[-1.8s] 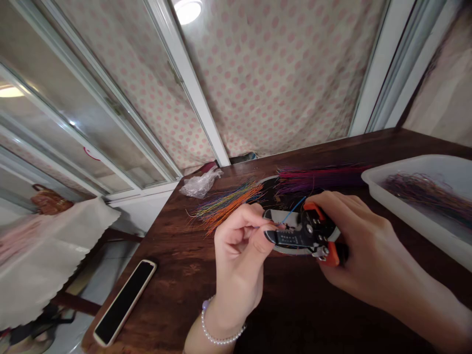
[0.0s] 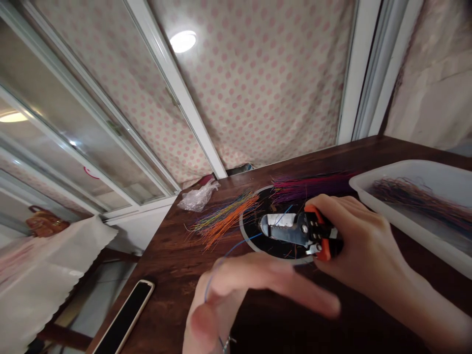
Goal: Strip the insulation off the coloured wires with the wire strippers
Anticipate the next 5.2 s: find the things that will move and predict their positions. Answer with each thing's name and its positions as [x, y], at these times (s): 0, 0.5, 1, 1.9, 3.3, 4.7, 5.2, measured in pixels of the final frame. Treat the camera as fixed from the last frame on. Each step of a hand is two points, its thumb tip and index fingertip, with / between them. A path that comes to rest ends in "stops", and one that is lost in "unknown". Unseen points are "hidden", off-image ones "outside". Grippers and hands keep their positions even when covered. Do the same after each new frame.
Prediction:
black and orange wire strippers: [305, 230] [302, 233] [299, 230] [353, 167] [273, 261] stops
thin blue wire: [235, 248] [242, 250] [246, 252] [241, 222] [263, 215] [269, 208] [272, 200]
left hand: [209, 325]/[303, 306] [235, 238]/[248, 209] [262, 242]/[281, 254] [258, 217]/[258, 244] [258, 221]/[267, 228] [230, 197]/[239, 203] [231, 200]/[232, 195]
right hand: [322, 230]/[310, 226] [322, 235]/[307, 228] [319, 230]/[307, 226] [347, 178]/[347, 183] [265, 217]/[259, 207] [308, 199]/[306, 198] [356, 176]/[360, 170]

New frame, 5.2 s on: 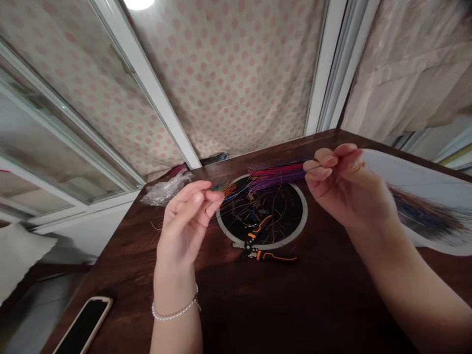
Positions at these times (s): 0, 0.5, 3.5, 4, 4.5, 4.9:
thin blue wire: [254, 187] [280, 182] hidden hidden hidden [257, 193]
thin dark wire: hidden hidden [168, 210] [164, 204] [155, 189] [244, 200]
left hand: [205, 190]/[207, 184] [237, 210]/[241, 207] [166, 207]/[161, 207] unknown
right hand: [346, 153]/[348, 148] [361, 147]/[360, 143] unknown

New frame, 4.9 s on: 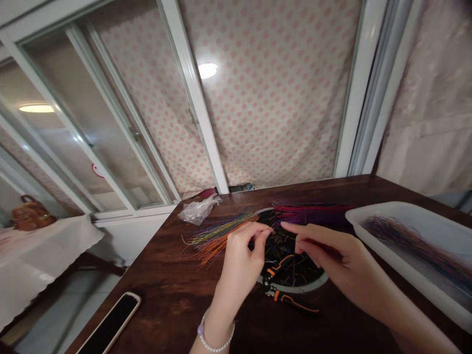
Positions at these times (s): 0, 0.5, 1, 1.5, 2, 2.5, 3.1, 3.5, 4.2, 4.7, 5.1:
thin blue wire: [284, 226] [294, 242] [291, 241] [291, 243] [289, 245] [291, 241] [285, 245] [295, 264] [291, 249] [296, 238] [296, 237]
thin dark wire: [271, 230] [288, 241] [288, 237] [285, 247] [283, 249] [285, 242] [278, 246] [282, 255] [281, 250] [289, 242] [286, 244]
left hand: [266, 231]/[276, 238] [283, 244]/[291, 245] [280, 249]/[289, 237] [277, 246]/[287, 255] [283, 248]/[290, 259] [277, 242]/[286, 246] [273, 239]/[274, 257] [278, 248]/[282, 267] [278, 241]/[277, 260] [283, 244]/[285, 239] [278, 240]/[285, 247]
right hand: [299, 241]/[281, 225] [292, 243]/[291, 245] [287, 241]/[288, 245] [302, 245]/[290, 246] [298, 249]/[287, 252] [297, 246]/[291, 250] [289, 245]/[284, 249] [297, 262]/[288, 263] [306, 257]/[293, 253] [306, 239]/[298, 240] [308, 241]/[296, 239]

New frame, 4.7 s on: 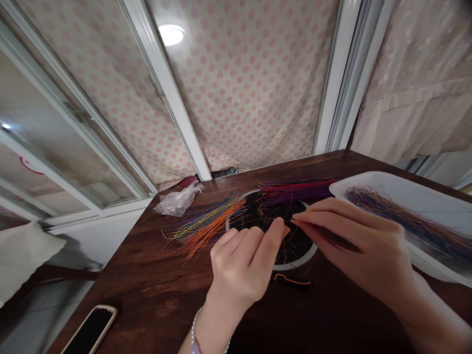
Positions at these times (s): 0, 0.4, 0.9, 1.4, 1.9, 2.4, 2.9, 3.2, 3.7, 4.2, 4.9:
thin blue wire: [292, 220] [291, 219] [289, 226] [292, 222] [295, 218] [304, 223] [302, 216] [298, 217] [296, 221] [291, 227] [288, 232]
thin dark wire: [285, 226] [281, 228] [283, 232] [281, 235] [287, 235] [286, 235] [286, 234] [288, 233] [292, 229] [288, 230] [285, 231]
left hand: [278, 229]/[280, 223] [272, 226]/[279, 232] [285, 234]/[283, 234] [280, 227]/[282, 251] [264, 232]/[288, 244] [273, 230]/[286, 247] [283, 228]/[289, 250] [286, 233]/[298, 244] [288, 231]/[298, 250] [286, 227]/[296, 249] [290, 231]/[303, 249]
right hand: [302, 220]/[295, 223] [305, 222]/[293, 222] [297, 222]/[292, 229] [309, 231]/[293, 229] [300, 216]/[297, 219] [306, 224]/[308, 230] [309, 218]/[302, 225] [305, 218]/[300, 223] [294, 216]/[302, 226] [303, 226]/[291, 218] [291, 225]/[293, 229]

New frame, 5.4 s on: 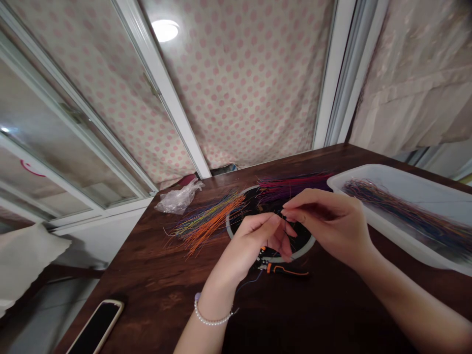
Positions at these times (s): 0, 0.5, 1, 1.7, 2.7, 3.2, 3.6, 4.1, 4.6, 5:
black and orange wire strippers: [265, 265] [265, 265] [265, 265] [265, 265] [265, 265] [265, 265] [265, 265] [265, 265] [265, 265] [255, 268]
thin blue wire: [279, 231] [281, 226] [252, 226] [249, 227] [238, 232] [244, 233] [454, 226] outside hidden hidden
thin dark wire: [279, 227] [281, 224] [250, 223] [248, 225] [236, 229] [243, 231] [450, 226] hidden hidden hidden
left hand: [286, 214]/[294, 242] [288, 217]/[290, 245] [241, 191]/[247, 210] [232, 199]/[246, 210] [220, 202]/[218, 196] [208, 191]/[216, 199] [254, 249]/[261, 226] [240, 291]/[253, 284] [201, 289]/[207, 274] [155, 281]/[163, 278]
right hand: [285, 210]/[285, 212] [295, 204]/[282, 215] [260, 224]/[250, 225] [251, 247]/[243, 244] [254, 244]/[254, 263] [265, 228]/[268, 246] [408, 210]/[406, 227] [433, 229]/[414, 217] [304, 275]/[289, 268] [290, 273]/[287, 274]

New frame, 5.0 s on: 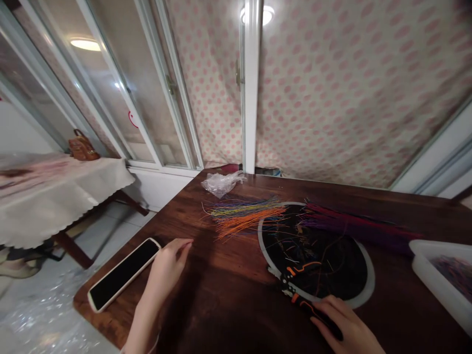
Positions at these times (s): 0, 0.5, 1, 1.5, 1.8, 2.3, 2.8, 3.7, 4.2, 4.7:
black and orange wire strippers: [288, 288] [329, 293] [388, 299] [424, 306] [408, 303] [361, 298] [368, 314] [373, 281] [380, 285] [365, 299]
left hand: [192, 243]/[196, 243] [207, 221]/[204, 220] [230, 256]/[229, 261] [285, 285]/[290, 298] [260, 275]/[278, 273] [307, 332]/[316, 317] outside/[336, 347] [284, 288]/[288, 289] [285, 286]/[289, 292] [307, 327]/[314, 330]

